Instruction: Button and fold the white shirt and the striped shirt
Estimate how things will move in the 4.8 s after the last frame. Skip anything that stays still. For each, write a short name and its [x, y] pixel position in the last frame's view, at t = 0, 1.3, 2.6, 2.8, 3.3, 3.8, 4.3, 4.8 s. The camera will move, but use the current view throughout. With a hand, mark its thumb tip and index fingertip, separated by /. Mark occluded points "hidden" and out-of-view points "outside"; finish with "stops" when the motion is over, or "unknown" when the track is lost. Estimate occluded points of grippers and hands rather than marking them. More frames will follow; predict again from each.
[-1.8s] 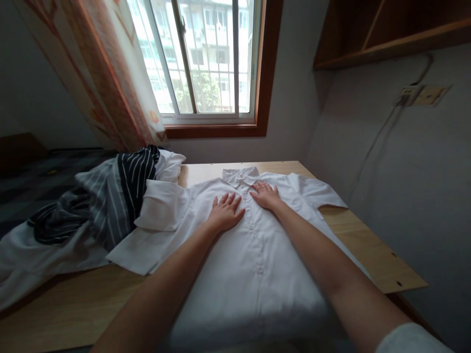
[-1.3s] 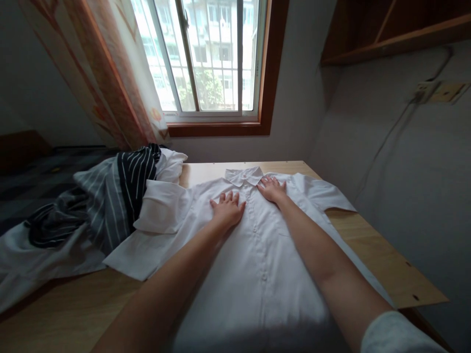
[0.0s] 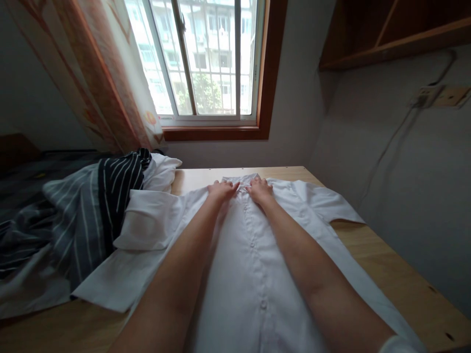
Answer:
left hand: [239, 185]/[233, 187] [238, 187]/[227, 180] [248, 204]/[244, 195] [248, 204]/[244, 194] [249, 205]/[245, 195] [249, 205]/[245, 195] [249, 203]/[246, 194] [217, 197]/[213, 187]
right hand: [247, 186]/[250, 184] [245, 185]/[252, 179] [254, 211]/[258, 201] [268, 208]/[272, 198] [270, 202]/[270, 193] [263, 190]/[266, 184] [260, 197]/[260, 190] [257, 215]/[258, 204]

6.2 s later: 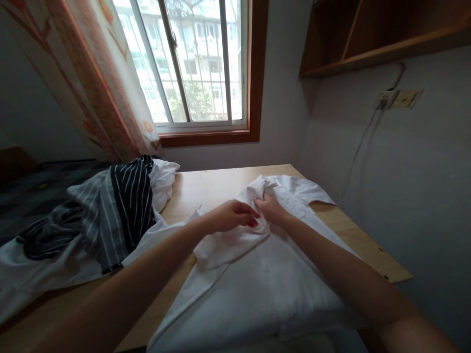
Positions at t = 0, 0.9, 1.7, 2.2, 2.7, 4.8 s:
white button-up shirt: [258, 257] [267, 262] [271, 240] [270, 251] [256, 236] [260, 263]
left hand: [253, 214]/[257, 215] [257, 200]/[258, 202] [213, 193]/[216, 189] [231, 210]/[232, 208] [183, 197]/[187, 189] unknown
right hand: [253, 198]/[248, 193] [263, 270]/[257, 271] [290, 174]/[295, 176] [276, 265]/[255, 230] [323, 203]/[316, 208] [297, 227]/[294, 225]

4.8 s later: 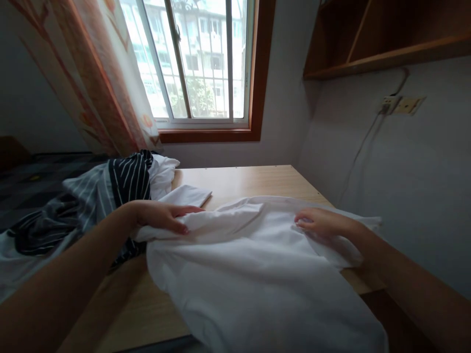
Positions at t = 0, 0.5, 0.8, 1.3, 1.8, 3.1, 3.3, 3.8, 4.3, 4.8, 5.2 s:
white button-up shirt: [258, 265] [257, 264] [254, 254] [264, 249] [265, 249] [260, 250] [259, 254] [255, 245] [256, 242] stops
right hand: [297, 229]/[293, 227] [273, 199]/[274, 195] [279, 187]/[279, 192] [278, 190]/[274, 185] [260, 204]/[261, 196] [259, 203]/[261, 195] [264, 209]/[266, 200] [245, 199]/[250, 191] [266, 191]/[270, 186] [264, 188]/[268, 182] [265, 187]/[268, 183]

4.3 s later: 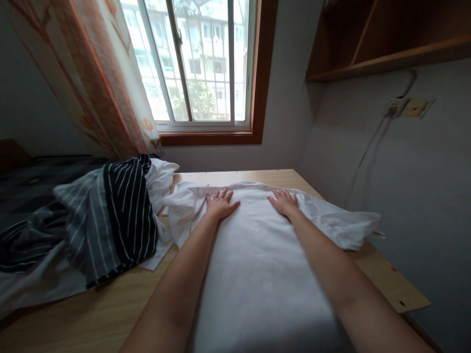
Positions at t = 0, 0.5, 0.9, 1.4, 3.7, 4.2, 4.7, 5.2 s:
white button-up shirt: [258, 250] [259, 247] [260, 249] [259, 250] [260, 261] [248, 249] [265, 275] [261, 265]
right hand: [269, 196]/[273, 191] [267, 193]/[271, 187] [267, 192]/[271, 187] [253, 197]/[254, 192] [243, 220]/[244, 208] [233, 206]/[235, 197] unknown

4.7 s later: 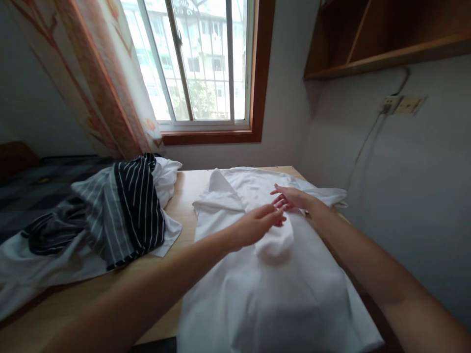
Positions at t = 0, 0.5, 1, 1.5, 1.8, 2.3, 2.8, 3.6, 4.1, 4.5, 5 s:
white button-up shirt: [261, 255] [260, 253] [260, 248] [260, 249] [263, 249] [262, 249] [264, 251] [259, 251] [261, 255] [259, 252] [258, 245]
left hand: [281, 211]/[280, 219] [204, 207]/[202, 197] [200, 207]/[199, 198] [200, 206]/[200, 197] [200, 206]/[205, 197] [209, 210]/[217, 206] [210, 210]/[218, 206] [207, 210]/[213, 206] [200, 220]/[202, 225] [229, 209]/[231, 201] [220, 191]/[220, 183]

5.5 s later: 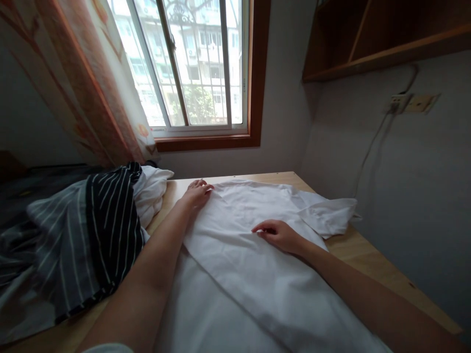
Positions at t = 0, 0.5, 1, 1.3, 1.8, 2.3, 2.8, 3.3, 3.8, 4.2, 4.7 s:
white button-up shirt: [256, 263] [253, 264] [251, 266] [253, 268] [254, 270] [256, 268] [257, 271] [254, 273] [249, 269] [253, 266] [254, 272]
left hand: [209, 192]/[213, 189] [213, 192]/[211, 192] [211, 192]/[207, 186] [211, 193]/[212, 194] [217, 201]/[209, 192] [211, 194]/[202, 188] [211, 219]/[203, 210] [215, 217]/[205, 206] [235, 232]/[231, 218] [237, 236]/[232, 220] [242, 234]/[235, 218]
right hand: [259, 234]/[252, 233] [261, 232]/[252, 230] [262, 236]/[254, 237] [262, 236]/[255, 237] [262, 234]/[254, 237] [263, 234]/[254, 236] [263, 233]/[255, 232] [253, 232]/[249, 221] [247, 223]/[243, 214] [283, 215]/[289, 200] [289, 187]/[285, 188]

